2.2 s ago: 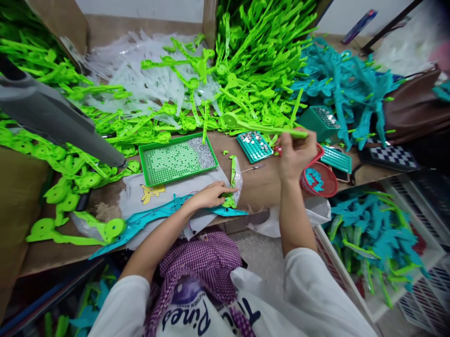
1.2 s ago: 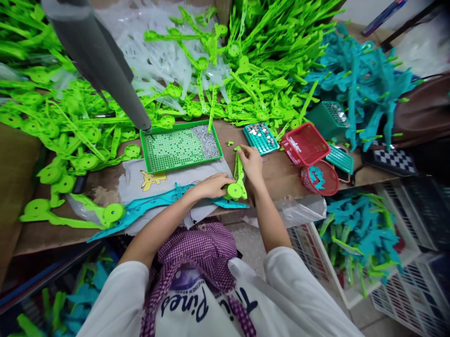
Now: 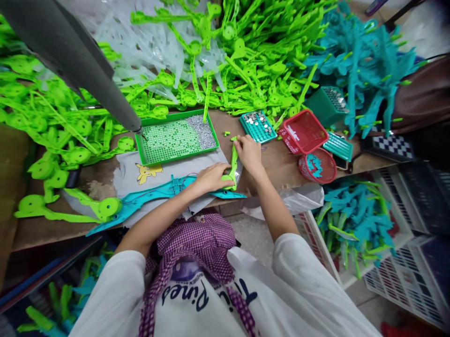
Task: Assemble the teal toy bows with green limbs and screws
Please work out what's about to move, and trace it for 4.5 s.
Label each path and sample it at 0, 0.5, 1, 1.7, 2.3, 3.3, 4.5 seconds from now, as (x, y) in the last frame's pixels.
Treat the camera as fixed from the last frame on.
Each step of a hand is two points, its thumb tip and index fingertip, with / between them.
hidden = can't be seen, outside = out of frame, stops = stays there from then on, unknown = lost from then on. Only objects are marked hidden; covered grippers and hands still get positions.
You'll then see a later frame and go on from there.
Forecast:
green bow limb piece: (233, 168) (233, 165) (234, 166) (233, 166) (233, 166) (233, 165) (233, 152)
gray electric screwdriver: (77, 61) (77, 61) (77, 61) (77, 61) (77, 61) (77, 61) (217, 101)
left hand: (233, 183)/(231, 169) (233, 182)/(234, 165) (237, 181)/(230, 172) (233, 181)/(228, 176) (228, 179)/(225, 179) (227, 177)/(226, 179) (226, 176)/(226, 175)
right hand: (234, 139)/(233, 139) (235, 142)/(230, 137) (235, 145)/(231, 136) (237, 147)/(232, 140) (236, 150)/(232, 141) (155, 137)/(159, 104) (183, 112)/(175, 111)

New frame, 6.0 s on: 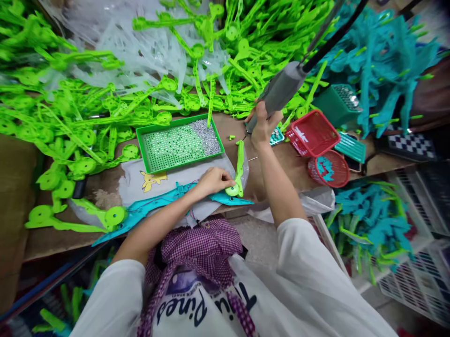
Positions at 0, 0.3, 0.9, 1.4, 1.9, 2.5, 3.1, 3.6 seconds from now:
green bow limb piece: (239, 172) (241, 172) (237, 169) (228, 160) (226, 160) (232, 172) (240, 172) (236, 177)
gray electric screwdriver: (278, 94) (277, 95) (279, 96) (216, 105) (214, 107) (313, 139) (294, 137) (323, 115)
right hand: (261, 102)/(250, 104) (260, 103)/(252, 106) (262, 101)/(253, 106) (192, 124)/(184, 125) (190, 124)/(185, 127) (288, 153)/(273, 144) (274, 149)/(261, 148) (270, 139)/(245, 125)

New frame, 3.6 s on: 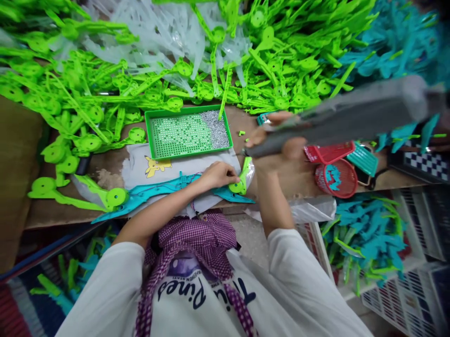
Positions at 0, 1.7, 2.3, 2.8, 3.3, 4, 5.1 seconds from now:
green bow limb piece: (244, 172) (243, 169) (243, 169) (239, 186) (242, 172) stops
gray electric screwdriver: (345, 117) (302, 193) (283, 193) (331, 148) (271, 81) (205, 107) outside
teal bow base shell: (181, 183) (181, 183) (181, 183) (181, 183) (181, 183) (182, 190) (192, 183)
right hand: (287, 135)/(260, 119) (300, 194)/(265, 159) (270, 195)/(255, 175) (264, 159)/(256, 148) (227, 145)/(223, 128) (190, 157)/(201, 137) (206, 185)/(203, 182)

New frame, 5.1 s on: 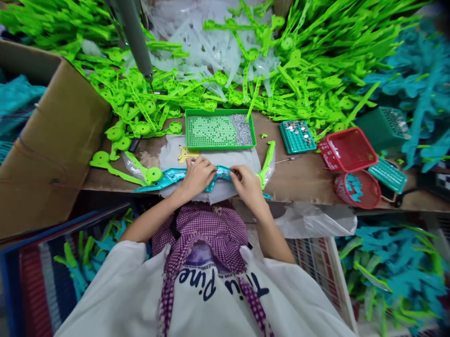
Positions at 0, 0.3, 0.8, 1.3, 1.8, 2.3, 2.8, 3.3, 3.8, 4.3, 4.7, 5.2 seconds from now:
right hand: (231, 173)/(228, 171) (222, 162)/(217, 160) (220, 159)/(217, 158) (211, 159)/(205, 157) (219, 175)/(217, 170) (223, 170)/(219, 171) (219, 164)/(216, 166) (217, 167)/(215, 169) (219, 165)/(218, 168) (217, 169)/(216, 169) (217, 169)/(218, 169) (244, 150)/(238, 147)

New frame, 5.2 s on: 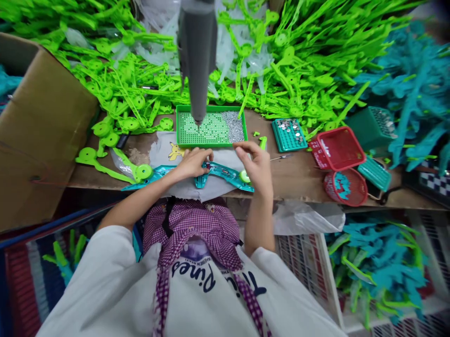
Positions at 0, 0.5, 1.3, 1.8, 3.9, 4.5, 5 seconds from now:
teal bow cover shell: hidden hidden hidden hidden (248, 146) (255, 154) (230, 132)
left hand: (206, 170)/(211, 162) (205, 169)/(217, 169) (205, 168)/(215, 170) (205, 170)/(215, 170) (207, 176)/(215, 178) (213, 182)/(215, 180) (219, 192)/(222, 175)
right hand: (234, 147)/(228, 144) (226, 177)/(223, 176) (246, 154)/(240, 149) (248, 86)/(248, 85) (187, 117)/(200, 114) (204, 190)/(217, 181) (238, 143)/(237, 137)

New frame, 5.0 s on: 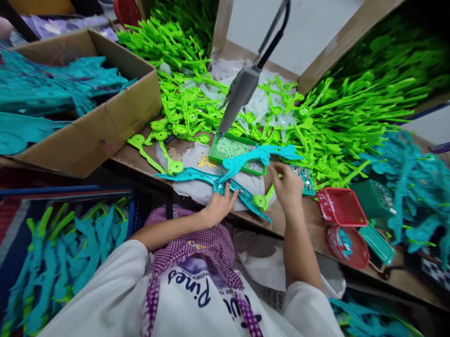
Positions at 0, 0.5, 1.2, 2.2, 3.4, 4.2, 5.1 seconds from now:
teal bow cover shell: (259, 156) (255, 153) (257, 150) (223, 177) (223, 181) stops
left hand: (232, 204)/(238, 191) (231, 205)/(237, 189) (228, 200)/(237, 190) (230, 203)/(237, 190) (232, 207)/(238, 191) (201, 178)/(205, 171) (209, 179)/(207, 172)
right hand: (263, 166)/(262, 163) (269, 154)/(261, 140) (272, 148)/(268, 138) (239, 183)/(236, 173) (252, 198)/(246, 190) (251, 200)/(246, 192) (333, 193)/(325, 192)

